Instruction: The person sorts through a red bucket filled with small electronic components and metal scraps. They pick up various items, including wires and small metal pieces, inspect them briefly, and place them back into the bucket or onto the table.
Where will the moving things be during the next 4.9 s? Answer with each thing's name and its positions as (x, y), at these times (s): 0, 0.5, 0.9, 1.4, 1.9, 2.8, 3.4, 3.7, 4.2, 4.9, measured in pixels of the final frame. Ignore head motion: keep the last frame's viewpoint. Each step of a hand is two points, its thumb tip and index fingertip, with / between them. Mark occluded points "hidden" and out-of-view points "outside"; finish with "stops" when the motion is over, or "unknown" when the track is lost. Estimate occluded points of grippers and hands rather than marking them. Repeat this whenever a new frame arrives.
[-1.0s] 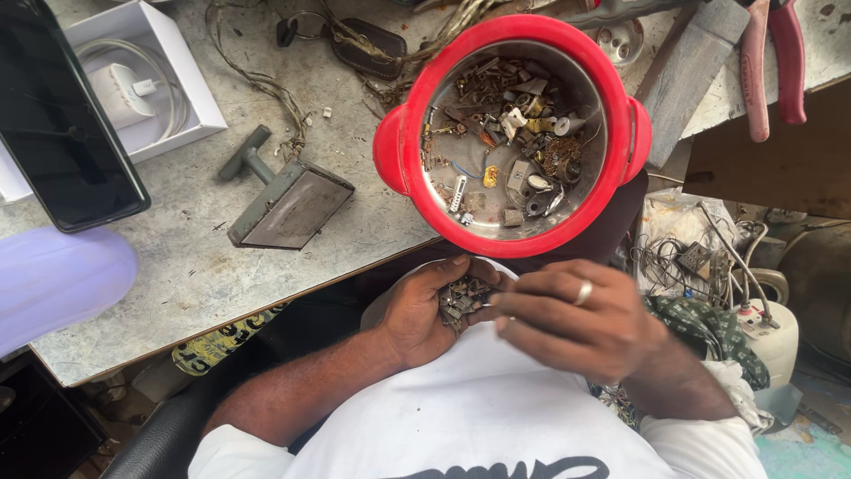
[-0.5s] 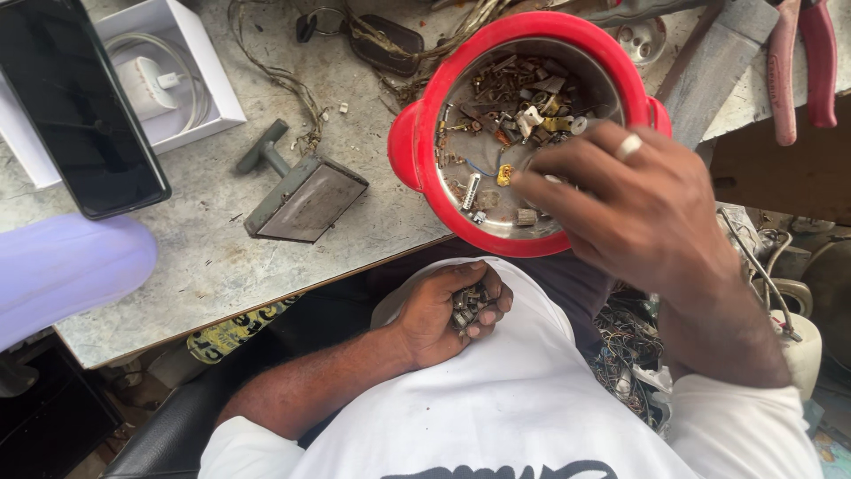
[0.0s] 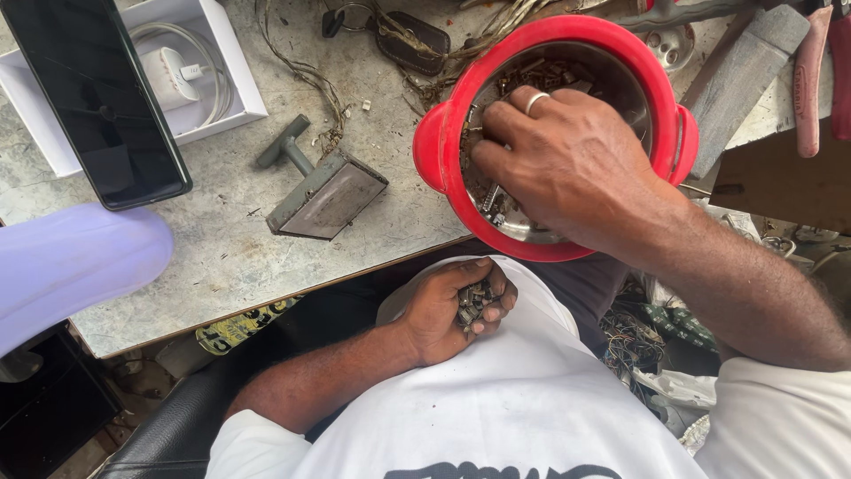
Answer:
handful of small metal scraps: (475, 305) (477, 302) (474, 304) (479, 298) (467, 301) (455, 296) (463, 300) (455, 306) stops
left hand: (484, 257)/(493, 290) (486, 255)/(495, 289) (479, 255)/(493, 286) (473, 249)/(512, 262) (462, 249)/(488, 274) (452, 248)/(471, 274) (460, 251)/(478, 279) (461, 256)/(469, 286) stops
right hand: (506, 173)/(498, 155) (532, 182)/(500, 146) (516, 155)/(512, 140) (537, 322)/(517, 298) (540, 183)/(536, 160) (512, 165)/(504, 144) (514, 273)/(511, 253) (521, 142)/(520, 116) (532, 108)/(533, 82) (538, 138)/(510, 114)

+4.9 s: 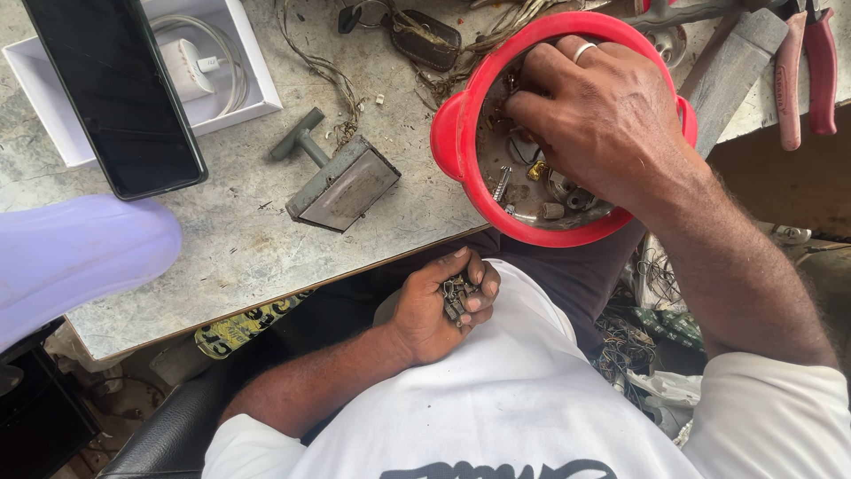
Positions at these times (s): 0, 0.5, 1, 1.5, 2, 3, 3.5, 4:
left hand: (461, 248)/(469, 279) (461, 247)/(470, 278) (460, 247)/(469, 277) (462, 246)/(470, 277) (461, 247)/(469, 278) (460, 246)/(497, 260) (456, 243)/(494, 257) (452, 242)/(467, 269)
right hand: (545, 133)/(519, 108) (528, 141)/(506, 116) (536, 141)/(501, 117) (530, 143)/(486, 126) (526, 131)/(500, 124) (543, 299)/(533, 269) (569, 184)/(563, 166) (540, 125)/(519, 109)

